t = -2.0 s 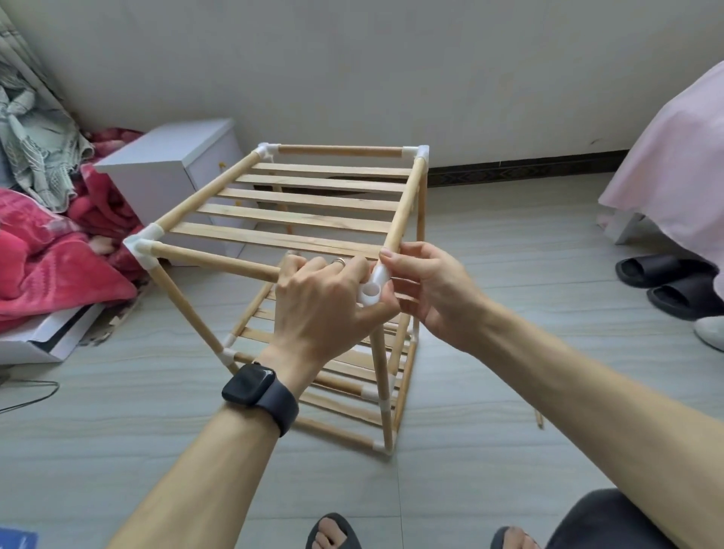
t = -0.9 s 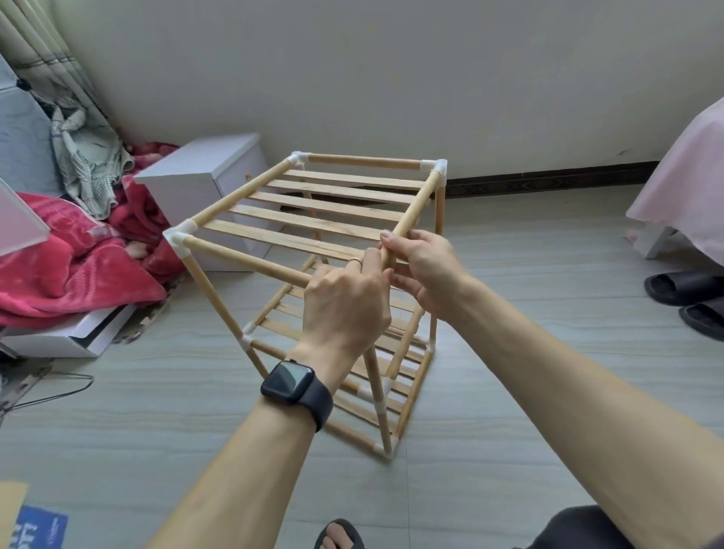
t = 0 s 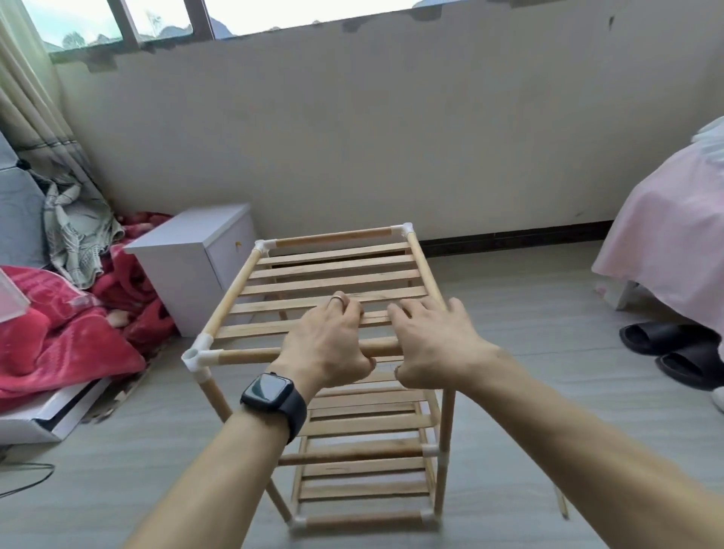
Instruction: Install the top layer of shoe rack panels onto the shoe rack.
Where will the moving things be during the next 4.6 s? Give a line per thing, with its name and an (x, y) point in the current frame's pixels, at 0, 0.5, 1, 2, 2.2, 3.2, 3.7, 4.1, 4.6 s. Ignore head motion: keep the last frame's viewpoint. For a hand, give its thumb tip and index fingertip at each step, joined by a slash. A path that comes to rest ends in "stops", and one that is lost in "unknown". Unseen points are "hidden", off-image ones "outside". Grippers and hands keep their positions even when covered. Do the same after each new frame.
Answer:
wooden slatted shoe rack: (337, 357) (335, 359) (352, 352) (346, 350) (344, 358) (336, 349) (344, 353) (341, 345) (332, 352)
left hand: (372, 354)/(362, 307) (375, 337)/(358, 308) (415, 352)/(404, 296) (436, 333)/(424, 309) (437, 333)/(422, 300) (379, 326)/(369, 298) (264, 301)/(247, 277) (245, 292)/(239, 283) (441, 417)/(412, 374)
right hand: (398, 364)/(389, 314) (401, 337)/(406, 325) (457, 287)/(426, 301) (469, 289)/(433, 324) (461, 285)/(433, 325) (405, 329)/(409, 315) (372, 288)/(384, 267) (370, 276)/(383, 266) (517, 428)/(525, 429)

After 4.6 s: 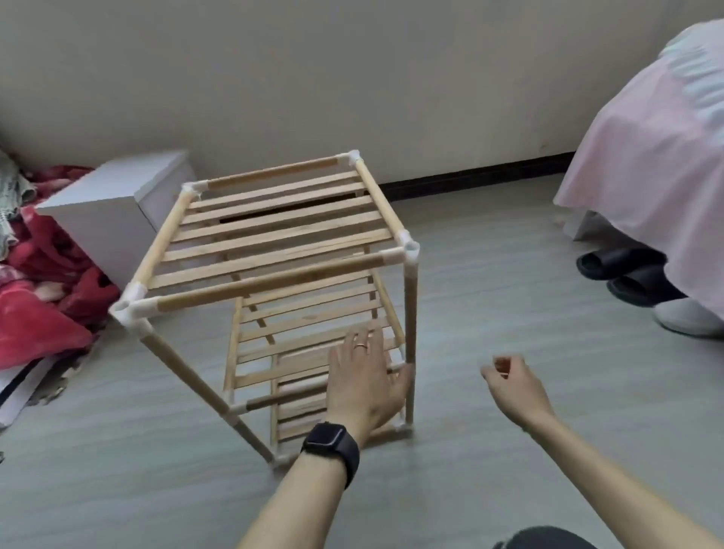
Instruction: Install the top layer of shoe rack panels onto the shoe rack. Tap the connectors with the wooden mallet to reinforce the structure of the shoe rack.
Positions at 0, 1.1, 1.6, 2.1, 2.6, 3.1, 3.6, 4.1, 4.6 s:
wooden slatted shoe rack: (292, 306) (323, 321) (311, 308) (304, 314) (293, 310) (295, 316) (294, 315) (290, 309) (289, 307)
small wooden mallet: (502, 366) (514, 439) (493, 359) (454, 242) (456, 236) (462, 200) (484, 154) (468, 154) (418, 176)
left hand: (411, 361)/(380, 321) (416, 368)/(394, 351) (420, 347)/(417, 351) (371, 228)/(367, 218) (364, 236)/(363, 229) (367, 237)/(363, 233) (365, 237)/(363, 236) (364, 237)/(361, 232) (367, 236)/(361, 228)
right hand: (486, 364)/(494, 364) (509, 481)/(514, 476) (531, 386)/(516, 403) (520, 256)/(501, 255) (516, 246)/(503, 259) (525, 236)/(511, 241) (558, 195)/(537, 171) (527, 141)/(523, 144) outside/(443, 40)

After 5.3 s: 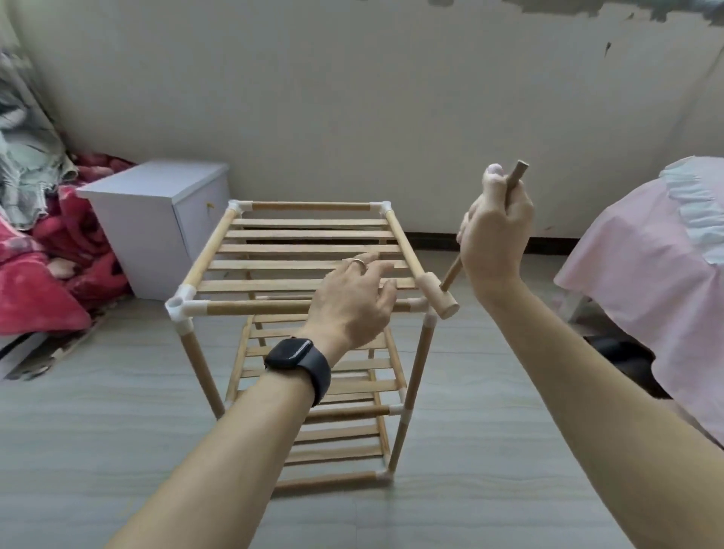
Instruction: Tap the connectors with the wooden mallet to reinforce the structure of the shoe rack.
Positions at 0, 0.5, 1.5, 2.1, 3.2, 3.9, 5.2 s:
wooden slatted shoe rack: (315, 334) (325, 348) (323, 351) (325, 353) (350, 351) (343, 354) (363, 362)
small wooden mallet: (452, 272) (313, 304) (278, 268) (316, 301) (301, 320) (296, 234) (366, 269)
left hand: (393, 277)/(388, 262) (206, 312)/(220, 319) (292, 352)/(288, 347) (287, 349)/(285, 350) (264, 344)/(266, 343) (265, 345)/(263, 342) (247, 298)/(209, 277)
right hand: (494, 165)/(480, 201) (380, 268)/(353, 290) (276, 122)/(276, 164) (369, 239)/(349, 275) (341, 347)/(353, 372) (340, 304)/(354, 334) (410, 308)/(417, 321)

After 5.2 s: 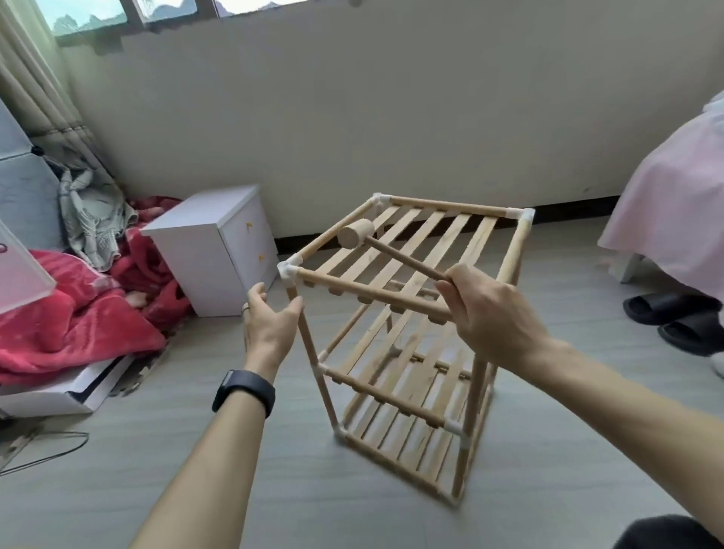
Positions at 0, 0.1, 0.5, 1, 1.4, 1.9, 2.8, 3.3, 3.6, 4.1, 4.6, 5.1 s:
wooden slatted shoe rack: (405, 334) (418, 335) (451, 326) (438, 330) (438, 327) (424, 326) (439, 333) (442, 332) (441, 332) (448, 333) (455, 323) (441, 338)
small wooden mallet: (396, 254) (430, 243) (494, 214) (436, 226) (404, 276) (381, 283) (440, 299) (428, 231) (450, 203) (421, 278) (394, 230) (466, 226)
left hand: (299, 296)/(265, 283) (320, 295)/(296, 276) (382, 312)/(384, 319) (406, 328)/(403, 332) (409, 327)/(409, 327) (396, 330)/(395, 330) (400, 331)/(396, 328) (399, 332)/(395, 325) (398, 333)/(394, 324) (389, 336)/(392, 330) (376, 285)/(377, 268) (355, 304)/(336, 266)
right hand: (440, 281)/(449, 293) (480, 271)/(485, 282) (513, 226)/(519, 222) (413, 132)/(414, 168) (383, 161)/(401, 190) (370, 179)/(383, 207) (479, 330)/(463, 312) (488, 272)/(486, 289) (495, 275)/(494, 289) (476, 306)/(480, 325) (425, 270)/(419, 295) (497, 238)/(496, 255)

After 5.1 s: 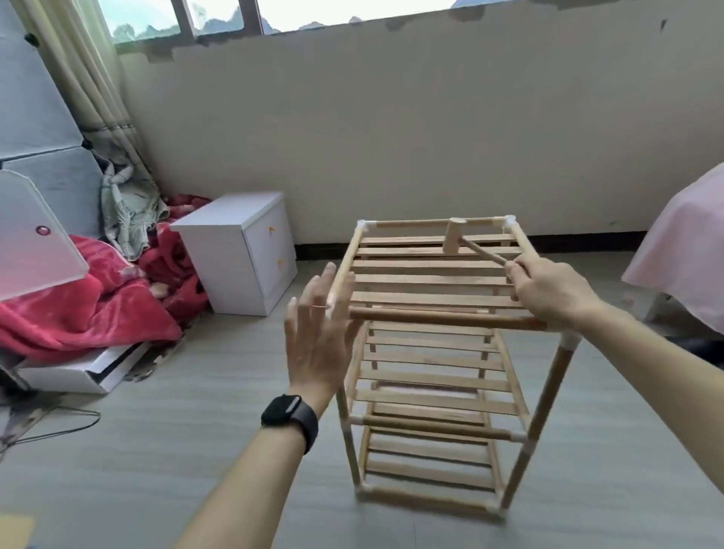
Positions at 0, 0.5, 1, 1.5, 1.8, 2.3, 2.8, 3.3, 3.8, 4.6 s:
wooden slatted shoe rack: (443, 357) (428, 360) (420, 361) (417, 363) (419, 362) (422, 360) (425, 360) (427, 356) (443, 345) (434, 355)
small wooden mallet: (477, 248) (349, 300) (365, 208) (352, 252) (368, 224) (354, 291) (356, 306) (376, 270) (444, 246) (601, 342)
left hand: (362, 314)/(347, 275) (329, 330)/(329, 329) (325, 329)/(326, 326) (325, 330)/(326, 328) (325, 329)/(324, 326) (324, 328)/(325, 327) (325, 328)/(327, 328) (335, 342)/(338, 351) (385, 353)/(390, 357) (532, 347)/(507, 347)
right hand: (508, 261)/(506, 279) (391, 319)/(395, 332) (400, 270)/(400, 284) (399, 287)/(402, 297) (407, 275)/(408, 286) (398, 309)/(405, 319) (396, 326)/(408, 333) (417, 298)/(422, 312) (478, 277)/(478, 298) (612, 371)/(582, 388)

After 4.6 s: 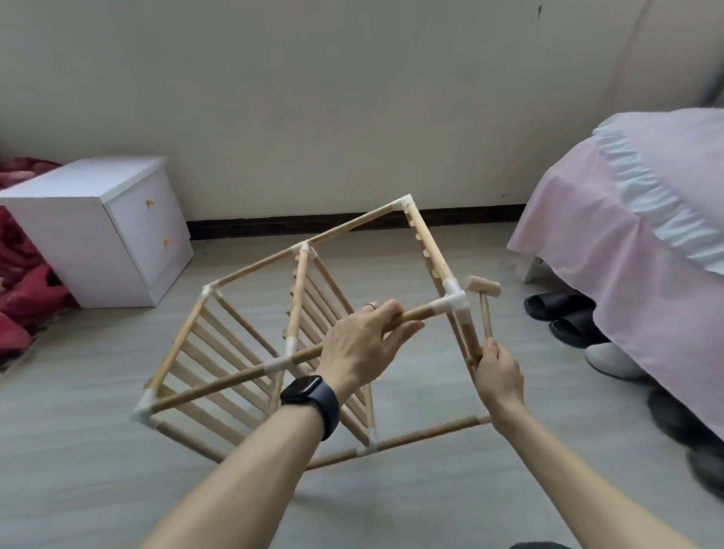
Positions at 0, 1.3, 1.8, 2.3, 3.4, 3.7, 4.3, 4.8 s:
wooden slatted shoe rack: (328, 340) (303, 376) (305, 373) (322, 372) (325, 381) (324, 379) (331, 380) (343, 383)
small wooden mallet: (485, 310) (480, 395) (469, 397) (485, 387) (335, 357) (340, 361) (406, 413) (535, 397)
left hand: (418, 323)/(399, 324) (392, 409)/(378, 410) (392, 411)/(375, 414) (412, 402)/(402, 405) (322, 418)/(315, 417) (321, 418)/(315, 416) (324, 419)/(316, 414) (367, 415)/(351, 414)
right hand: (493, 337)/(470, 355) (498, 316)/(508, 357) (478, 320)/(486, 358) (487, 322)/(499, 359) (339, 286)/(348, 324) (342, 296)/(348, 332) (434, 371)/(423, 400) (556, 443)/(552, 425)

